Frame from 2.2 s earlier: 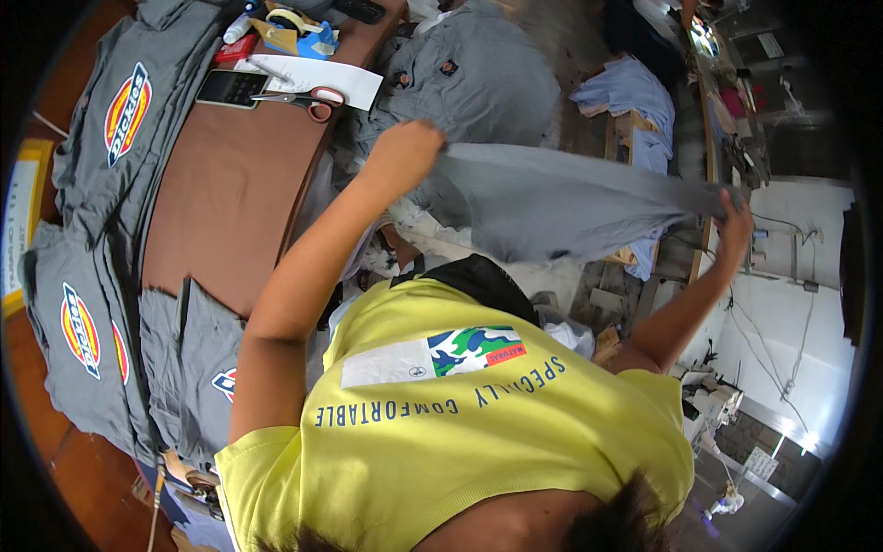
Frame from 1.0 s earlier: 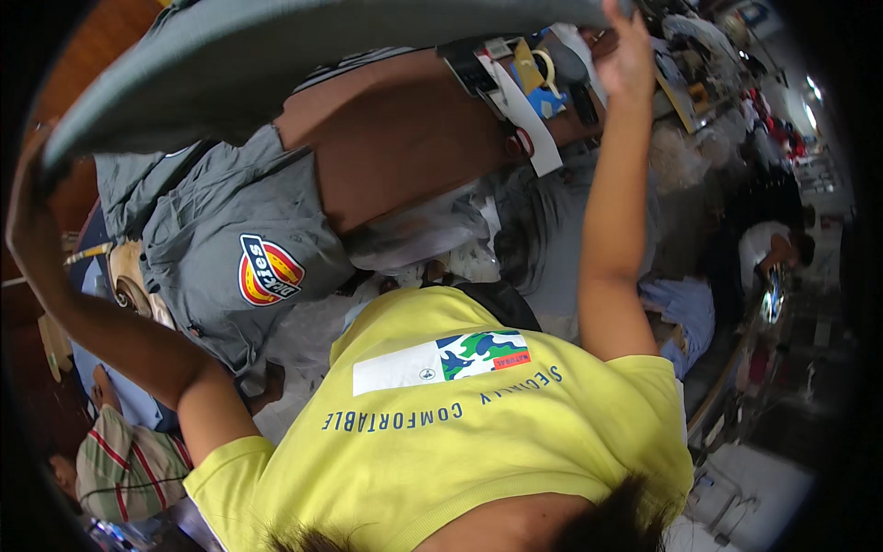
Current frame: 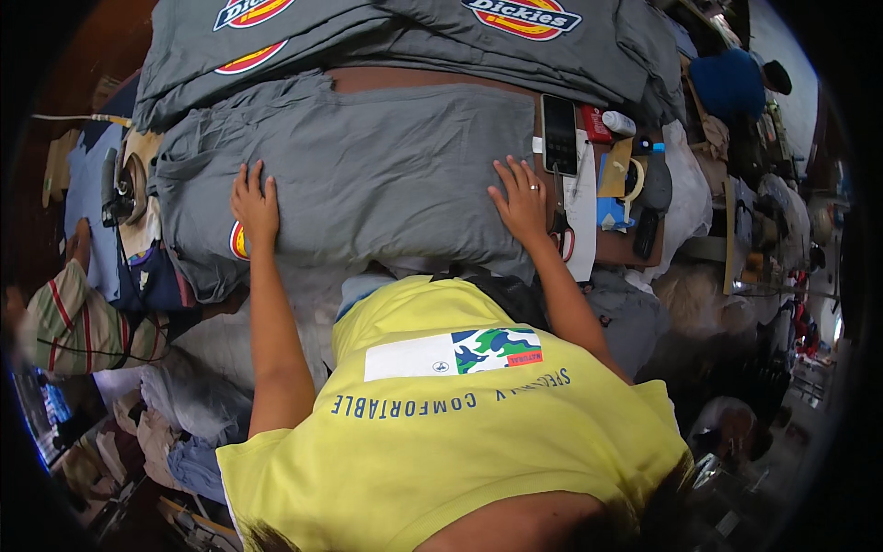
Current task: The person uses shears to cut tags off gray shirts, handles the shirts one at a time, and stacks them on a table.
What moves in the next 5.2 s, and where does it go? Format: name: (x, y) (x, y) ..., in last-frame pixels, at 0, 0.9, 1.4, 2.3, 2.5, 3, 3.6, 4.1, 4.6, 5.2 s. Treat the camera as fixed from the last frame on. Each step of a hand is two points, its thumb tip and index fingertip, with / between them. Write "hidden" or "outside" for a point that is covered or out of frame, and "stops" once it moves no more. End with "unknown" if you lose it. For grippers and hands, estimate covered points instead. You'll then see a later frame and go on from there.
gray T-shirt: (393, 172) (371, 205) (406, 205) (394, 208) (381, 204) (399, 207) (393, 204) (405, 173) (398, 192) (390, 189)
left hand: (270, 178)/(257, 160) (223, 202)/(224, 191) (307, 209)/(309, 194) (257, 182)/(237, 179) (231, 143)/(218, 139) (338, 178)/(343, 181) (360, 190)/(359, 199) (304, 78)/(306, 76) (393, 175)/(384, 168) (387, 161)/(388, 166)
right hand: (497, 186)/(500, 164) (545, 215)/(541, 201) (519, 226)/(521, 213) (528, 200)/(542, 187) (523, 203)/(532, 193) (559, 231)/(568, 222) (485, 224)/(494, 183) (495, 142)/(499, 136) (455, 208)/(450, 188) (459, 197)/(456, 189)

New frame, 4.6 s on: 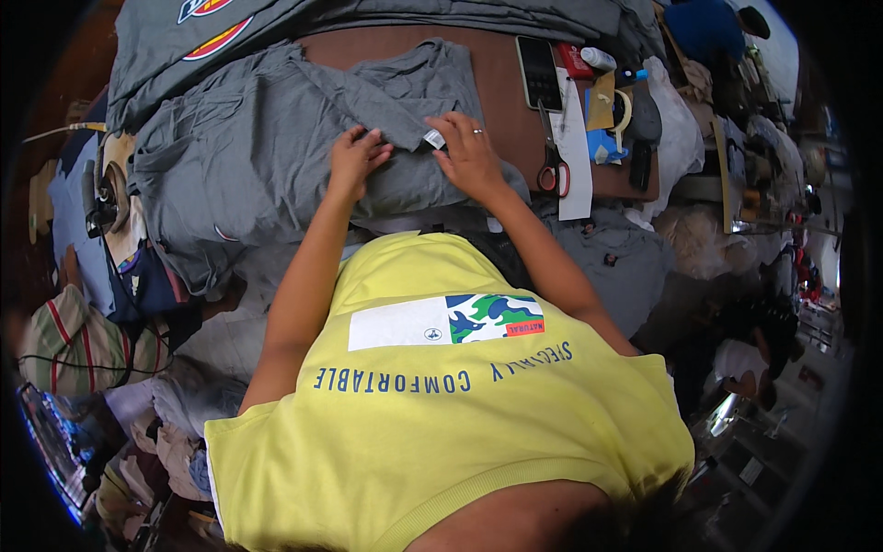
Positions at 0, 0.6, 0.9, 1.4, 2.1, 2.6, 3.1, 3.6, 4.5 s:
shears with red and black handles: (550, 153) (550, 153) (550, 153) (550, 153) (550, 153) (549, 146) (560, 157) (530, 160) (468, 173)
left hand: (372, 130)/(362, 126) (365, 117)/(366, 123) (369, 127)/(365, 137) (364, 129)/(361, 132) (359, 130)/(361, 132) (365, 140)/(357, 147) (354, 134)/(354, 139) (377, 142)/(365, 143) (410, 168)/(401, 159)
right hand: (440, 153)/(432, 131) (442, 140)/(439, 133) (444, 145)/(442, 139) (437, 158)/(434, 150) (446, 158)/(445, 148) (542, 171)/(554, 152) (556, 178)/(568, 158) (521, 172)/(536, 146) (466, 208)/(476, 166)

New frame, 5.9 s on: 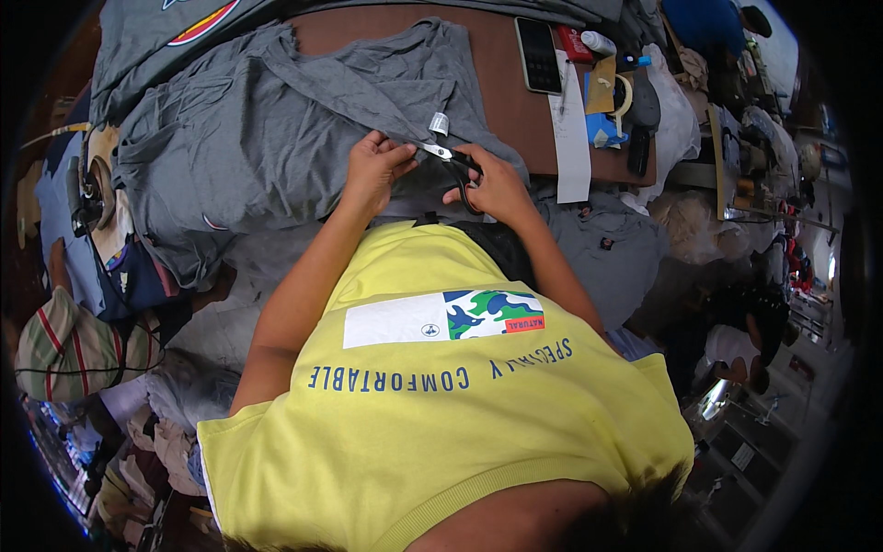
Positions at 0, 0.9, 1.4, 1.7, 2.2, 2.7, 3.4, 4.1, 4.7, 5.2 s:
gray T-shirt: (359, 128) (354, 128) (352, 124) (352, 125) (350, 123) (349, 121) (343, 119) stops
shears with red and black handles: (454, 160) (445, 153) (436, 146) (437, 149) (440, 152) (436, 146) (411, 133) (408, 133) (413, 137) (400, 123)
left hand: (410, 146)/(404, 135) (398, 136)/(393, 126) (388, 133)/(382, 119) (389, 133)/(384, 121) (380, 127)/(377, 117) (379, 126)/(376, 116) (374, 127)/(373, 118) (375, 128)/(371, 117) (358, 112)/(358, 111) (361, 116)/(359, 104)
right hand: (447, 202)/(462, 155) (447, 190)/(456, 149) (431, 189)/(444, 141) (432, 191)/(447, 143) (442, 190)/(452, 148) (434, 176)/(442, 136) (414, 175)/(427, 126) (414, 172)/(425, 130) (425, 162)/(430, 133) (405, 165)/(417, 122)

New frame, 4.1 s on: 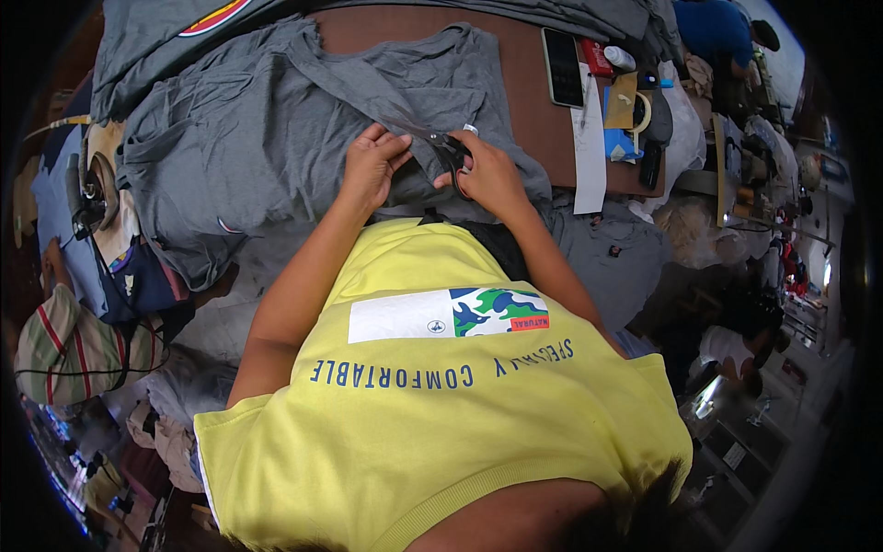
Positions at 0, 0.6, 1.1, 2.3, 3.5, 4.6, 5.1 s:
gray T-shirt: (370, 126) (367, 124) (367, 122) (367, 123) (361, 126) (338, 158) (376, 156)
shears with red and black handles: (444, 146) (447, 149) (436, 135) (444, 130) (441, 129) (586, 153) (589, 162)
left hand: (406, 136)/(401, 123) (390, 119)/(389, 117) (391, 122)/(388, 109) (393, 121)/(387, 111) (408, 124)/(401, 117) (388, 160)/(395, 162) (267, 135)/(278, 98)
right hand: (443, 182)/(456, 140) (453, 172)/(459, 143) (435, 175)/(448, 131) (432, 168)/(451, 125) (436, 152)/(448, 123) (578, 160)/(588, 149) (522, 137)/(521, 130)

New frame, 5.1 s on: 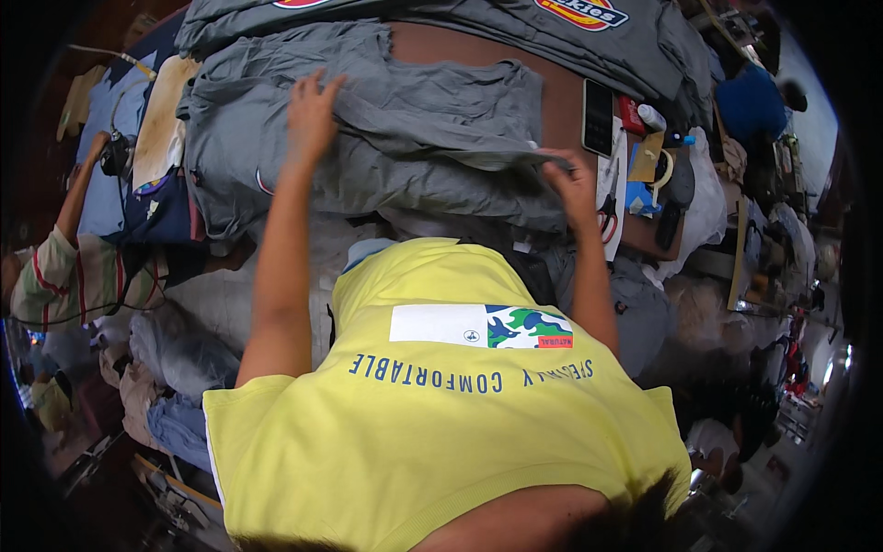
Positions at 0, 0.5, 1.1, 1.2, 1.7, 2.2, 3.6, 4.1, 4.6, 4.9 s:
gray T-shirt: (414, 155) (428, 149) (416, 153) (415, 154) (422, 151) (412, 152) (370, 130) (363, 123) (380, 139) (401, 151)
left hand: (324, 112)/(343, 83) (297, 93)/(294, 104) (373, 135)/(378, 108) (374, 135)/(377, 105) (349, 110)/(348, 85) (280, 98)/(292, 88) (310, 96)/(310, 96) (300, 120)/(299, 118) (291, 134)/(287, 133) (274, 128)/(275, 115)
right hand: (548, 167)/(548, 160) (617, 146)/(618, 139) (497, 129)/(505, 104) (500, 125)/(512, 99) (548, 126)/(548, 111) (566, 120)/(563, 107) (325, 86)/(328, 83) (341, 116)/(333, 112) (362, 134)/(346, 121) (476, 130)/(472, 106)

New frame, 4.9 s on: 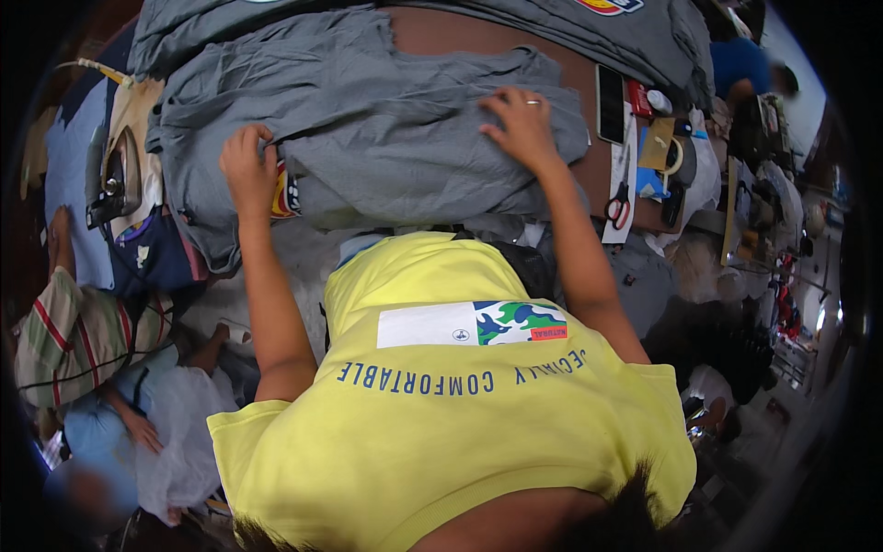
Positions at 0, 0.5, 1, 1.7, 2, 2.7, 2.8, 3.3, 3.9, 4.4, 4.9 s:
gray T-shirt: (421, 159) (445, 154) (446, 170) (467, 194) (498, 289) (591, 255) (604, 245) (589, 242) (531, 294) (558, 179) (603, 233)
left hand: (268, 148)/(268, 135) (386, 112)/(382, 101) (418, 120)/(414, 97) (519, 271)/(514, 261) (379, 492)/(383, 482) (561, 263)/(563, 249) (559, 234)/(561, 224) (476, 244)/(483, 236) (490, 228)/(499, 215) (445, 175)/(448, 157) (204, 274)/(159, 144)
right hand: (492, 125)/(488, 101) (567, 113)/(570, 111) (557, 142)/(549, 140) (453, 197)/(447, 171) (471, 193)/(461, 165) (571, 218)/(564, 183) (588, 232)/(582, 198) (636, 264)/(630, 231) (674, 214)/(648, 170) (597, 168)/(559, 151) (741, 122)/(726, 92)

